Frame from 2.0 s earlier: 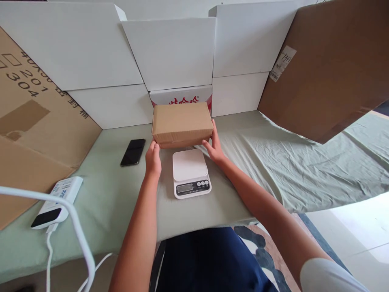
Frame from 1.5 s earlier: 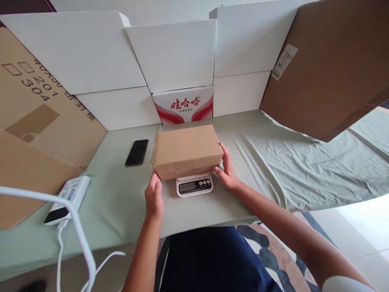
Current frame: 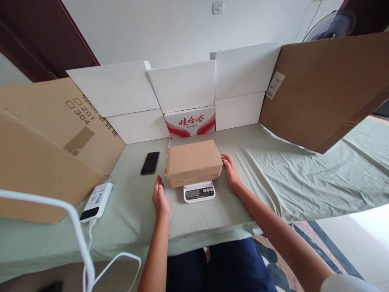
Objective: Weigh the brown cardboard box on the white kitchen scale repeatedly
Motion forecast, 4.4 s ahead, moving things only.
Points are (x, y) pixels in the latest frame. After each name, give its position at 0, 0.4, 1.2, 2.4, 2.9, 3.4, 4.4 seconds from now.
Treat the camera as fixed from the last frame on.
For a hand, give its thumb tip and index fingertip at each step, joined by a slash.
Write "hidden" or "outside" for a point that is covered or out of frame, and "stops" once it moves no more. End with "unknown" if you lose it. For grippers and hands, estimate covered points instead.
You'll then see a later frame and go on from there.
small brown cardboard box: (193, 162) (193, 162) (193, 162) (193, 162) (193, 162) (191, 161) (192, 146)
left hand: (159, 183)/(158, 176) (159, 184)/(159, 176) (166, 185)/(167, 179) (166, 186)/(167, 177) unknown
right hand: (224, 160)/(220, 156) (224, 160)/(219, 160) (224, 160)/(220, 164) (222, 163)/(221, 168) (222, 161)/(221, 166) (218, 166)/(216, 151) (210, 146)/(216, 136)

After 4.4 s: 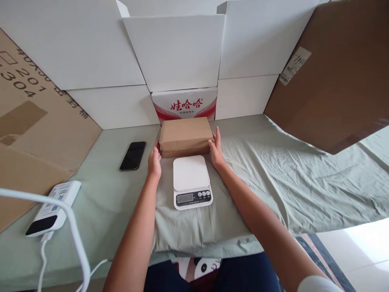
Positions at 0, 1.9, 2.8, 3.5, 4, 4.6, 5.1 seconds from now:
small brown cardboard box: (186, 137) (186, 147) (187, 138) (187, 136) (187, 152) (187, 161) (188, 161)
right hand: (209, 139)/(217, 127) (226, 158)/(221, 138) (214, 139)/(217, 126) (209, 149)/(215, 130) (217, 166)/(221, 140) (217, 172)/(219, 147) (218, 174)/(219, 148)

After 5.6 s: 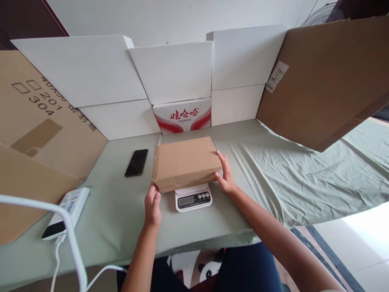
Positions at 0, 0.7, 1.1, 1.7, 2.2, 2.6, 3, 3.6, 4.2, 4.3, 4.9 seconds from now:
small brown cardboard box: (186, 163) (185, 161) (185, 161) (185, 161) (184, 158) (183, 158) (184, 137) (183, 141) (183, 141) (183, 140) (186, 148)
white kitchen scale: (193, 189) (192, 189) (193, 187) (190, 181) stops
left hand: (158, 190)/(161, 175) (179, 212)/(174, 195) (178, 208)/(175, 193) (142, 171)/(148, 161) (152, 172)/(160, 165) (147, 172)/(157, 162) (145, 156)/(159, 145) (156, 148)/(168, 146) (154, 149)/(166, 146) (155, 149)/(166, 147) (155, 178)/(165, 166)
right hand: (214, 173)/(214, 151) (208, 201)/(218, 200) (204, 205)/(210, 197) (209, 168)/(215, 148) (204, 170)/(210, 146) (206, 170)/(213, 146) (203, 153)/(212, 130) (198, 144)/(204, 131) (199, 145)/(201, 133) (199, 145)/(201, 133) (208, 165)/(212, 145)

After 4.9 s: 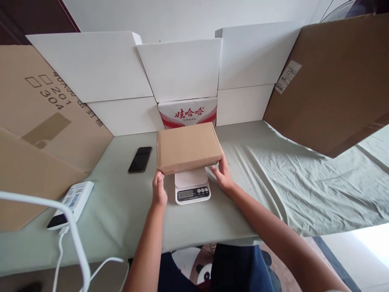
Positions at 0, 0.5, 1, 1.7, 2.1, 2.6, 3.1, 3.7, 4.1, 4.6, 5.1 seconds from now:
small brown cardboard box: (189, 148) (188, 159) (189, 159) (187, 156) (187, 137) stops
left hand: (157, 176)/(167, 165) (156, 187)/(164, 173) (141, 187)/(151, 167) (145, 179)/(157, 163) (156, 152)/(164, 146) (158, 151)/(166, 146) (145, 151)/(156, 144) (153, 149)/(163, 145) (154, 149)/(163, 145) stops
right hand: (211, 166)/(216, 145) (212, 176)/(216, 154) (219, 171)/(220, 154) (214, 167)/(218, 145) (203, 148)/(210, 132) (203, 147)/(210, 132) (206, 147)/(214, 133) (205, 148)/(206, 135) stops

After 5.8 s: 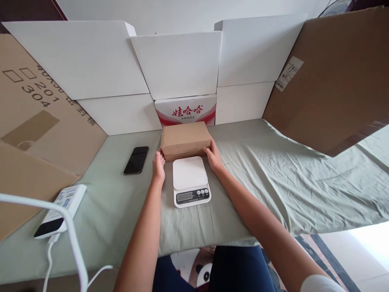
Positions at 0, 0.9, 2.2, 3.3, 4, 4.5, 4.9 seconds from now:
small brown cardboard box: (185, 140) (185, 139) (187, 160) (187, 159) (187, 156) (187, 137) (186, 140)
left hand: (155, 150)/(164, 146) (157, 150)/(164, 144) (150, 188)/(157, 171) (137, 189)/(147, 169) (155, 182)/(159, 167) (165, 152)/(166, 145) (164, 150)/(166, 146)
right hand: (204, 148)/(206, 133) (202, 147)/(209, 132) (213, 173)/(219, 151) (225, 163)/(225, 149) (217, 166)/(218, 145) (209, 142)/(211, 130) (208, 142)/(210, 130)

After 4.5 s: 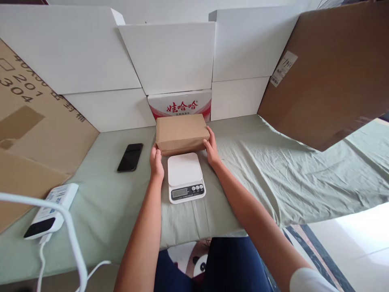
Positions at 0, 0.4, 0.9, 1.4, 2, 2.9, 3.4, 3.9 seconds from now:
small brown cardboard box: (182, 134) (181, 137) (182, 137) (182, 137) (182, 137) (185, 148) (184, 156) (184, 157)
left hand: (159, 149)/(161, 142) (158, 147)/(161, 143) (149, 147)/(151, 142) (150, 147)/(153, 143) (154, 146)/(159, 142) (156, 183)/(158, 164) (153, 190)/(153, 170) (138, 190)/(139, 169)
right hand: (204, 139)/(206, 127) (203, 138)/(205, 127) (205, 139)/(205, 129) (204, 139)/(203, 130) (204, 139)/(205, 128) (210, 171)/(220, 148) (209, 172)/(217, 150) (227, 163)/(233, 145)

